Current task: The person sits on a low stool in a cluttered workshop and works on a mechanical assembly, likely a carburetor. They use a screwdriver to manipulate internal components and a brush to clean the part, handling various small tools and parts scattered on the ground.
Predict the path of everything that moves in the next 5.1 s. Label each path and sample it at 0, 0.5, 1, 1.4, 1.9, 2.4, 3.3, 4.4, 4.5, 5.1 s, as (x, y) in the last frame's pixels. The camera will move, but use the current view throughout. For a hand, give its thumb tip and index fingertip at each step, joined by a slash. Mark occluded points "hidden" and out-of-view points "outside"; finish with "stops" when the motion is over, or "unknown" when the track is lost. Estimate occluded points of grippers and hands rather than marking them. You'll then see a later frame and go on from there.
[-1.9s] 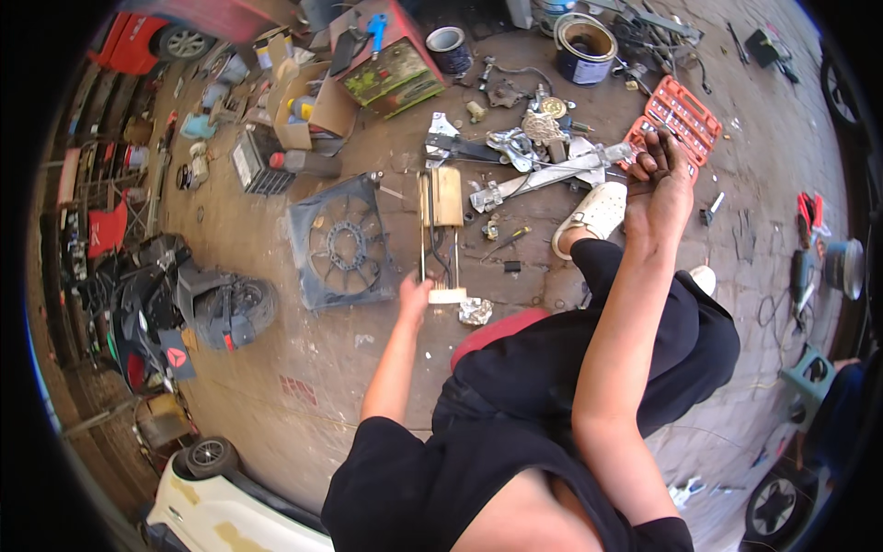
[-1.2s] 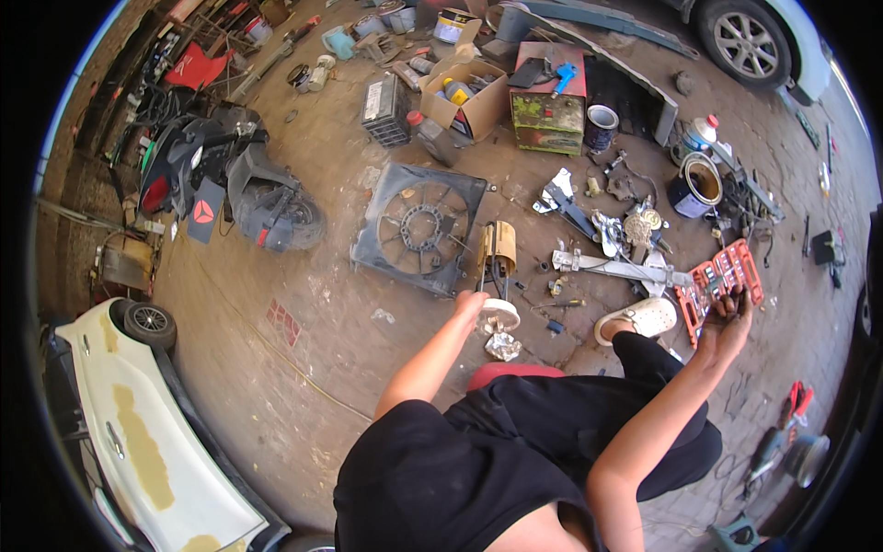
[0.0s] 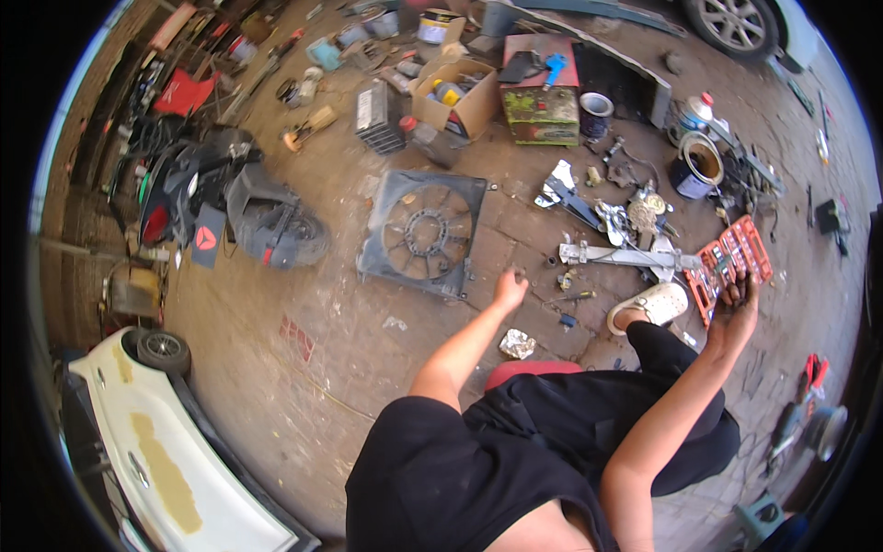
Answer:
fuel pump with round flange and black hose: (763, 197) (763, 197) (763, 197) (763, 197) (763, 197) (763, 197) (807, 222) (322, 92) (306, 95) (306, 95)
left hand: (524, 280)/(519, 273) (549, 323)/(549, 320) (705, 234)/(708, 225) (757, 235)/(740, 213) (764, 261)/(764, 244) (747, 285)/(759, 269) (739, 275)/(754, 262) (576, 293)/(573, 278) (539, 321)/(538, 308) (539, 338)/(538, 323)
right hand: (753, 277)/(746, 270) (785, 319)/(781, 311) (815, 352)/(810, 353) (764, 244)/(772, 248) (789, 219)/(789, 224) (784, 260)/(784, 265) (827, 230)/(830, 224) outside outside (849, 397)/(853, 382)

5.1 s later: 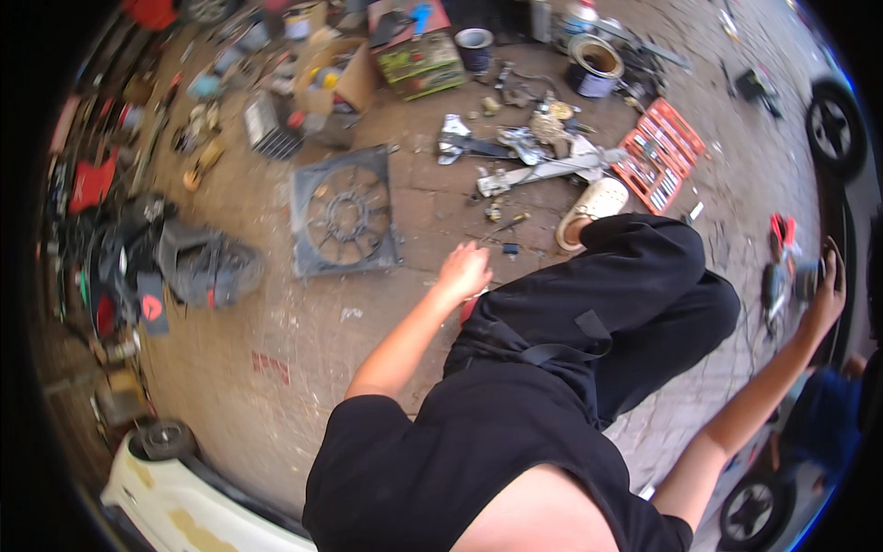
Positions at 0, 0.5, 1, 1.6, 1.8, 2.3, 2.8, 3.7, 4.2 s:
silver window regulator rail with motor: (549, 171) (549, 171) (575, 166) (504, 153) (437, 191) (432, 229) (450, 235) (449, 215) (449, 215)
dirty knitted work glove: (546, 128) (546, 128) (546, 128) (546, 128) (546, 128) (546, 128) (546, 128) (546, 128) (569, 148)
left hand: (487, 272)/(481, 258) (523, 217)/(518, 203) (557, 140)/(558, 141) (453, 89)/(463, 93) (423, 123)/(427, 133) (410, 214)/(411, 224) (457, 214)/(430, 203) (511, 161)/(492, 145) (554, 155)/(547, 140)
right hand: (832, 256)/(831, 241) (775, 193)/(774, 186) (772, 197)/(772, 192) (760, 195)/(760, 189) (757, 193)/(757, 186) (743, 183)/(743, 178) (736, 186)/(736, 182) (763, 251)/(763, 246) (759, 246)/(759, 239)

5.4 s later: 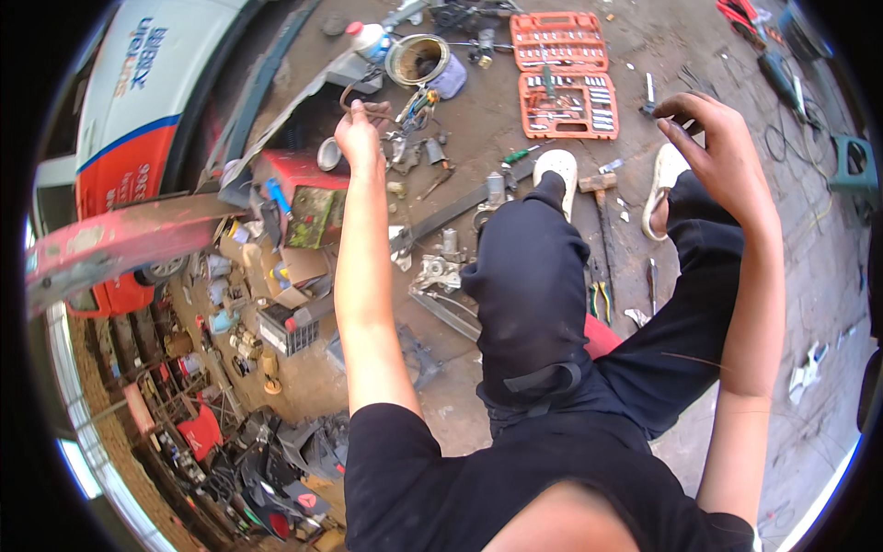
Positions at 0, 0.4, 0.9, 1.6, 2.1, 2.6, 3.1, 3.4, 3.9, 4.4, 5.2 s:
window motor with brass pulley and exposed armature: (411, 117) (316, 127) (355, 98) (373, 97) (356, 98) outside (778, 70) (835, 158) (843, 203) (755, 141) (657, 228)
long black regulator rail with white bracket: (462, 204) (462, 204) (462, 204) (462, 204) (472, 192) (489, 159) (502, 97) (612, 27) (721, 95) (705, 193) (705, 193)
left hand: (354, 104)/(375, 106) (231, 138)/(256, 128) (244, 93)/(278, 87) (429, 225)/(421, 219) (429, 232)/(431, 236) (406, 175)/(410, 178) (467, 60)/(448, 62) outside (774, 29)/outside (738, 141)/(722, 123) (615, 243)/(607, 224)
right hand: (669, 126)/(671, 114) (595, 111)/(596, 100) (363, 165)/(384, 66) (383, 115)/(409, 91) (380, 117)/(402, 93) outside (811, 76)/(798, 67) unknown

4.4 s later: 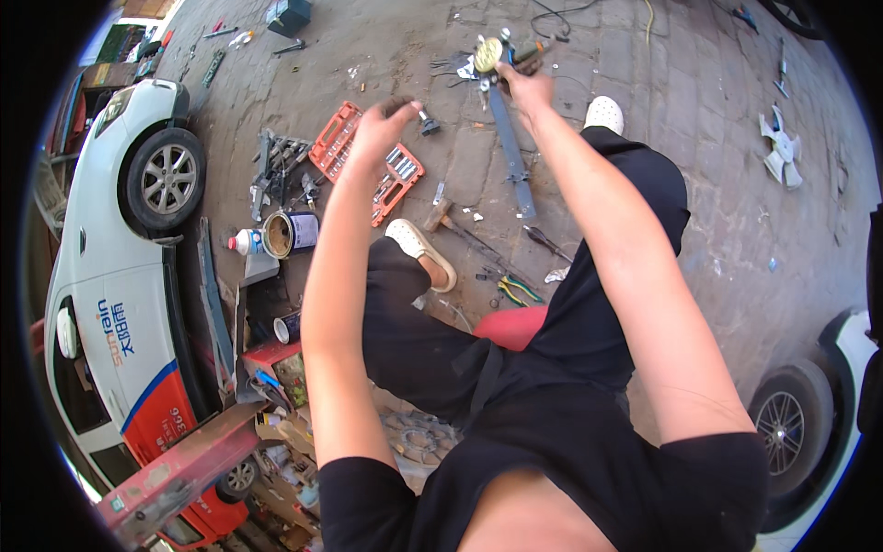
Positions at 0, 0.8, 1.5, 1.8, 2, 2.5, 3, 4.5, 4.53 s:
window motor with brass pulley and exposed armature: (490, 58) (519, 193) (514, 197) (502, 187) (502, 191) (483, 249) (500, 270) (500, 258) (500, 258)
left hand: (419, 107)/(413, 104) (488, 240)/(473, 232) (473, 228)/(479, 231) (460, 221)/(467, 223) (446, 220)/(451, 220) (480, 245)/(500, 262) (498, 267)/(491, 254) (486, 257)/(501, 270) (486, 257)/(501, 270)
right hand: (498, 69)/(505, 69) (543, 233)/(544, 235) (502, 237)/(520, 225) (488, 219)/(497, 226) (489, 219)/(500, 235) (507, 255)/(494, 272) (544, 285)/(522, 304) (531, 259)/(530, 274) (530, 258)/(530, 274)

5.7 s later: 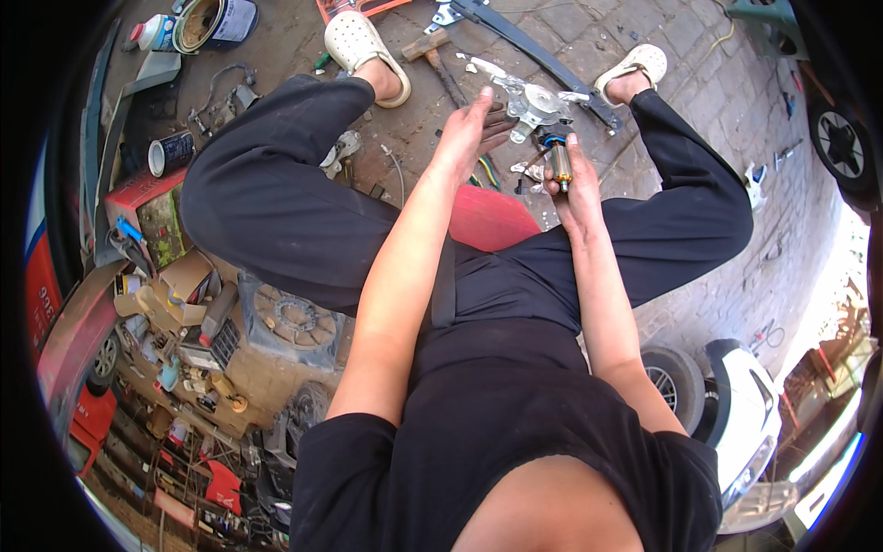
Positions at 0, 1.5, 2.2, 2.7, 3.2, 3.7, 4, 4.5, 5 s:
window motor with brass pulley and exposed armature: (539, 108) (496, 115) (495, 110) (497, 101) (489, 95) (448, 78) (428, 72) (451, 70) (453, 109)
left hand: (491, 93)/(499, 108) (488, 100)/(487, 112) (489, 95)/(494, 109) (498, 98)/(494, 92) (490, 95)/(483, 91) (457, 77)/(446, 71) (436, 72)/(422, 64) (446, 69)/(448, 68) (474, 123)/(468, 141)
right hand: (573, 137)/(555, 151) (537, 145)/(512, 153) (558, 133)/(548, 139) (557, 131)/(543, 136) (532, 148)/(524, 146) (570, 131)/(552, 134) (501, 144)/(495, 152) (515, 134)/(507, 139) (527, 124)/(513, 127)

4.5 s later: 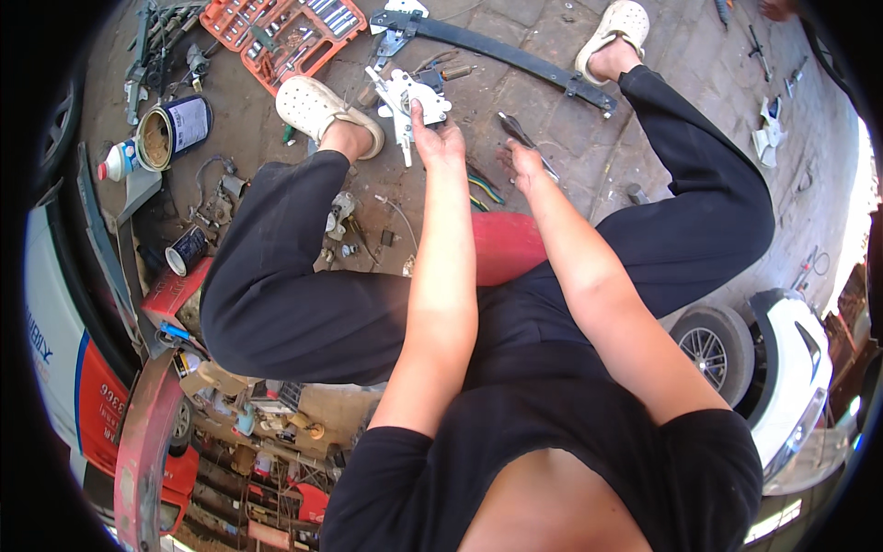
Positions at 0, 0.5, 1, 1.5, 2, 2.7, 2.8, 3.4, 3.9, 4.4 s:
window motor with brass pulley and exposed armature: (418, 101) (435, 136) (435, 126) (449, 125) (442, 128) (447, 131) (448, 132) (457, 141) stops
dark-handled screwdriver: (524, 141) (524, 141) (524, 141) (546, 132) (501, 131) (482, 140) (484, 139) (490, 140) (489, 150) (503, 151)
left hand: (410, 105)/(414, 99) (460, 147)/(461, 162) (435, 123)/(414, 142) (443, 112)/(419, 137) (447, 117)/(413, 127) (450, 116)/(421, 124) (451, 114)/(421, 124) (461, 128)/(428, 134) stops
right hand: (507, 140)/(501, 146) (518, 122)/(505, 129) (537, 137)/(528, 143) (535, 123)/(522, 124) (516, 151)/(520, 152) (509, 149)/(506, 151) (511, 146)/(507, 149) (513, 147)/(510, 148) (513, 164)/(513, 157) (524, 163)/(521, 157)

